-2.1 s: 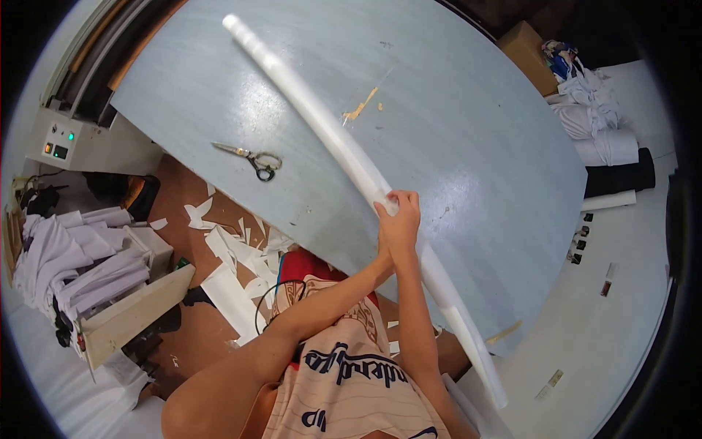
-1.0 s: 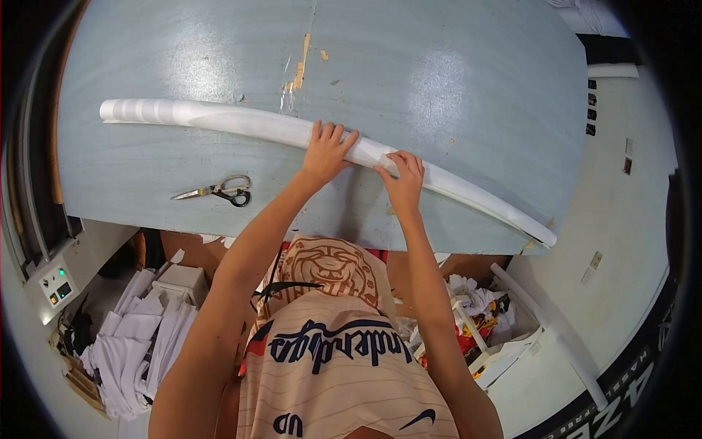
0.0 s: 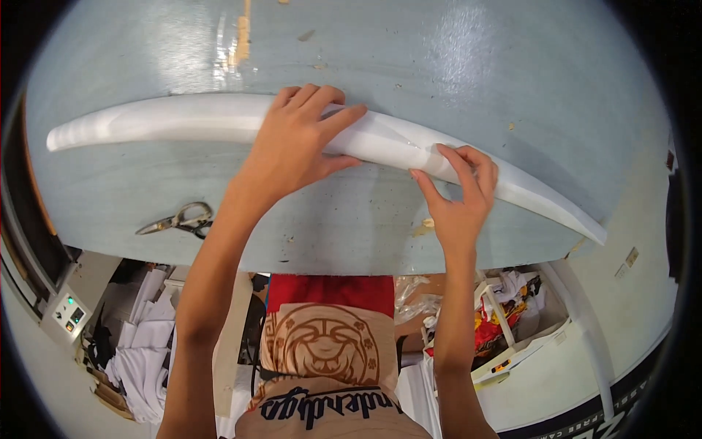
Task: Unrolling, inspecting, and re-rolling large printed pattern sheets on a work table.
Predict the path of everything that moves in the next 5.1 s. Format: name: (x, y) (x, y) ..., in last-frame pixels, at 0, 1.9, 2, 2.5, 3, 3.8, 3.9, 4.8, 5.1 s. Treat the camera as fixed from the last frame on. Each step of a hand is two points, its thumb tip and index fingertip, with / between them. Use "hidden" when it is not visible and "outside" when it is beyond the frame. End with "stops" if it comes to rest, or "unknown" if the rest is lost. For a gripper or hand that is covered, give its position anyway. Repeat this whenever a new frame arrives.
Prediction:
rolled printed pattern sheet: (362, 134) (385, 146) (386, 144) (391, 136) stops
left hand: (346, 158)/(365, 114) (376, 172)/(371, 153) (376, 170)/(372, 149) (384, 151)/(385, 119) (384, 150)/(386, 118) (382, 147)/(387, 113) (382, 150)/(386, 116) (387, 153)/(393, 122) (386, 154)/(392, 121)
right hand: (421, 175)/(442, 152) (410, 186)/(422, 148) (413, 185)/(423, 148) (428, 158)/(433, 131) (427, 158)/(430, 124) (428, 152)/(428, 120) (434, 153)/(435, 122) (427, 156)/(428, 138) (421, 160)/(422, 147)

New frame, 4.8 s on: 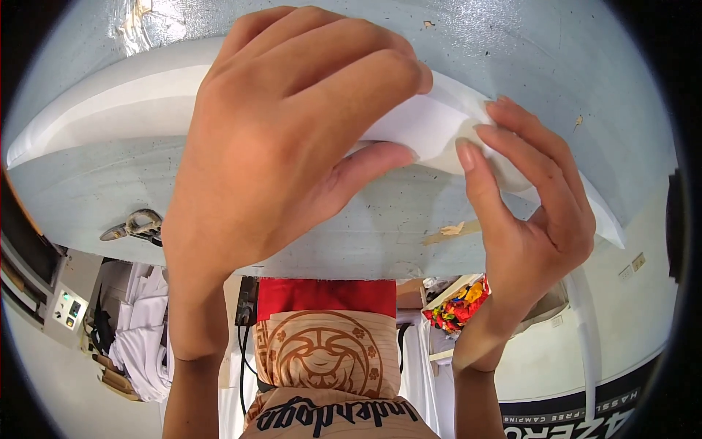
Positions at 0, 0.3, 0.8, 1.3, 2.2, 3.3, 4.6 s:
rolled printed pattern sheet: (400, 123) (399, 121) (410, 122) (423, 126) (411, 118) (404, 134) (485, 189)
small piece of clear tape: (466, 134) (466, 134) (461, 140) (479, 134) (497, 71) (587, 147) hidden
left hand: (398, 154)/(419, 95) (396, 156)/(416, 91) (391, 152)/(405, 87) (393, 156)/(411, 96) (376, 174)/(393, 128) (372, 181)/(394, 149) (373, 193)/(342, 187)
right hand: (469, 157)/(482, 131) (458, 163)/(467, 146) (455, 139)/(470, 144) (487, 132)/(498, 133) (502, 80)/(509, 72) (595, 175)/(597, 171) (542, 244)/(561, 242)

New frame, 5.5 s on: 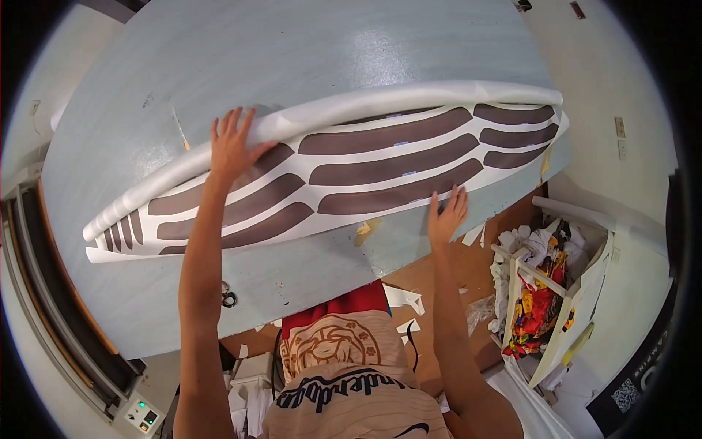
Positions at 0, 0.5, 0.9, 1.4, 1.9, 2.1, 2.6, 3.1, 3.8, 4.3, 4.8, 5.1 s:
rolled printed pattern sheet: (346, 165) (346, 143) (346, 126) (318, 129) (288, 143) (273, 155) (259, 155) (255, 158) (224, 168) (218, 172) (209, 150) (212, 145)
left hand: (270, 141)/(253, 109) (246, 112)/(220, 95) (230, 89)/(203, 77) (176, 203)/(165, 196) (182, 279)/(161, 273) (186, 283)/(166, 279) (182, 276)/(168, 270) (180, 267)/(167, 267) (180, 270)/(167, 268) (179, 272)/(166, 269) stops
right hand: (433, 196)/(455, 185) (455, 190)/(476, 180) (454, 189)/(474, 180) (456, 190)/(476, 179) (459, 190)/(478, 181) (461, 186)/(478, 178) (465, 184)/(485, 176) (402, 133)/(420, 109) (290, 46)/(298, 17) (274, 43)/(280, 11) (262, 22)/outside (243, 29)/(242, 6)

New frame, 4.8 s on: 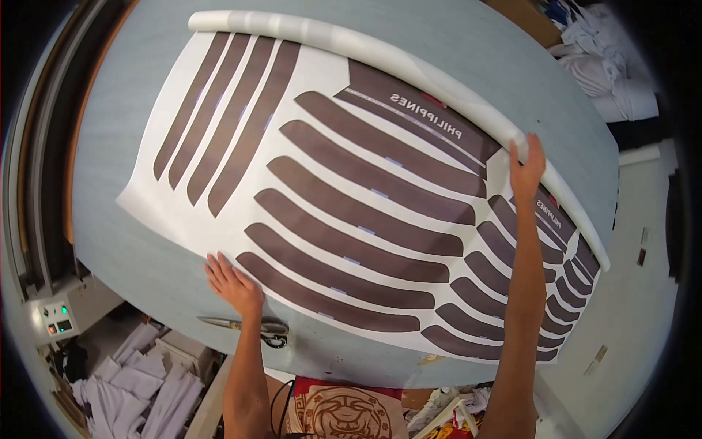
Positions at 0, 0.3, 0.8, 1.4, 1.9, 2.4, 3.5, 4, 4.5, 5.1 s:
rolled printed pattern sheet: (400, 214) (404, 210) (432, 212) (416, 183) (418, 168) (423, 155) (415, 144) (416, 153) (405, 167) (414, 223)
left hand: (234, 269)/(219, 253) (231, 269)/(216, 254) (229, 267)/(214, 253) (235, 284)/(218, 269) (239, 287)/(223, 272) (236, 288)/(218, 274) (236, 289)/(220, 275) (235, 289)/(218, 278) (240, 287)/(222, 276) (240, 285)/(222, 275)
right hand: (514, 144)/(534, 133) (496, 127)/(515, 110) (481, 104)/(503, 95) (467, 79)/(486, 62) (480, 64)/(494, 49) (486, 60)/(504, 45) (495, 68)/(503, 45) (495, 77)/(503, 51) (504, 89)/(507, 63) (507, 129)/(517, 103)

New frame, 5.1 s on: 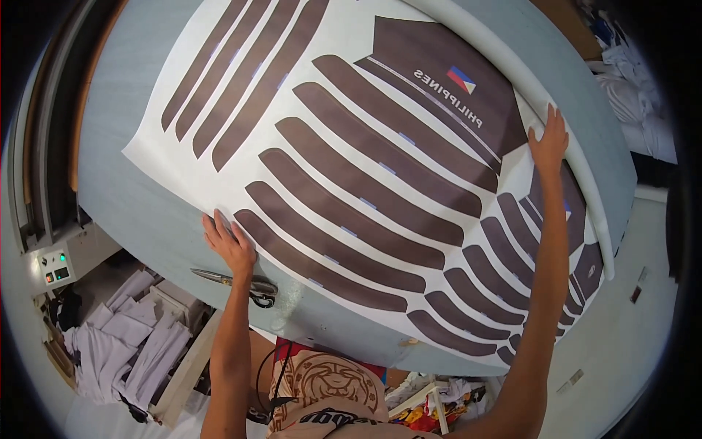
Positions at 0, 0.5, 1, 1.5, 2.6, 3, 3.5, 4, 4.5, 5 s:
rolled printed pattern sheet: (422, 192) (419, 207) (438, 237) (445, 229) (427, 226) (428, 209) (432, 220) (450, 204) (460, 159) (469, 112)
left hand: (232, 224)/(215, 211) (231, 224)/(214, 212) (212, 192)/(210, 184) (209, 206)/(206, 199) (214, 230)/(206, 223) (272, 251)/(270, 256) (282, 265)/(284, 268) (275, 266)/(277, 268) (272, 271)/(272, 275) (264, 280)/(264, 280)
right hand: (534, 127)/(550, 105) (443, 349)/(452, 354) (446, 322)/(444, 321) (444, 322)/(441, 322) (467, 327)/(475, 332) (521, 219)/(517, 212) (543, 156)/(530, 157) (542, 120)/(559, 114) (549, 77)/(566, 74) (542, 40)/(560, 40)

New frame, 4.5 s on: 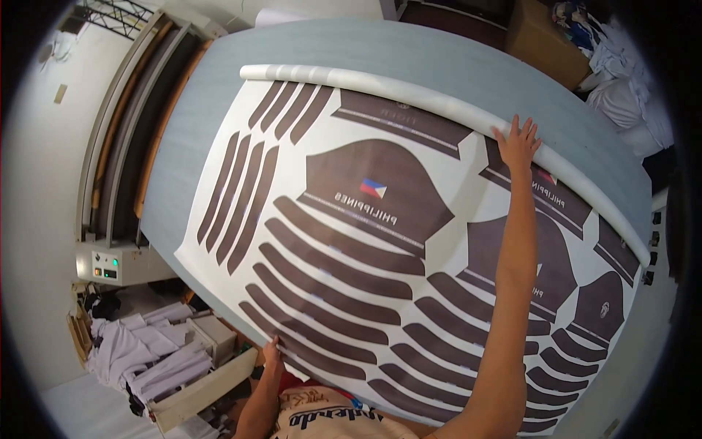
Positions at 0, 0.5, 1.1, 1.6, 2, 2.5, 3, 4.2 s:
rolled printed pattern sheet: (406, 247) (414, 202) (410, 207) (429, 185) (439, 179) (444, 185) (449, 194) (431, 215)
left hand: (277, 334)/(278, 337) (272, 340)/(274, 341) (271, 340)/(275, 343) (271, 331)/(276, 332) (268, 308)/(273, 311) (274, 303)/(279, 306) (280, 272)/(284, 275) (269, 311)/(273, 311)
right hand: (499, 131)/(518, 117) (487, 92)/(507, 80) unknown

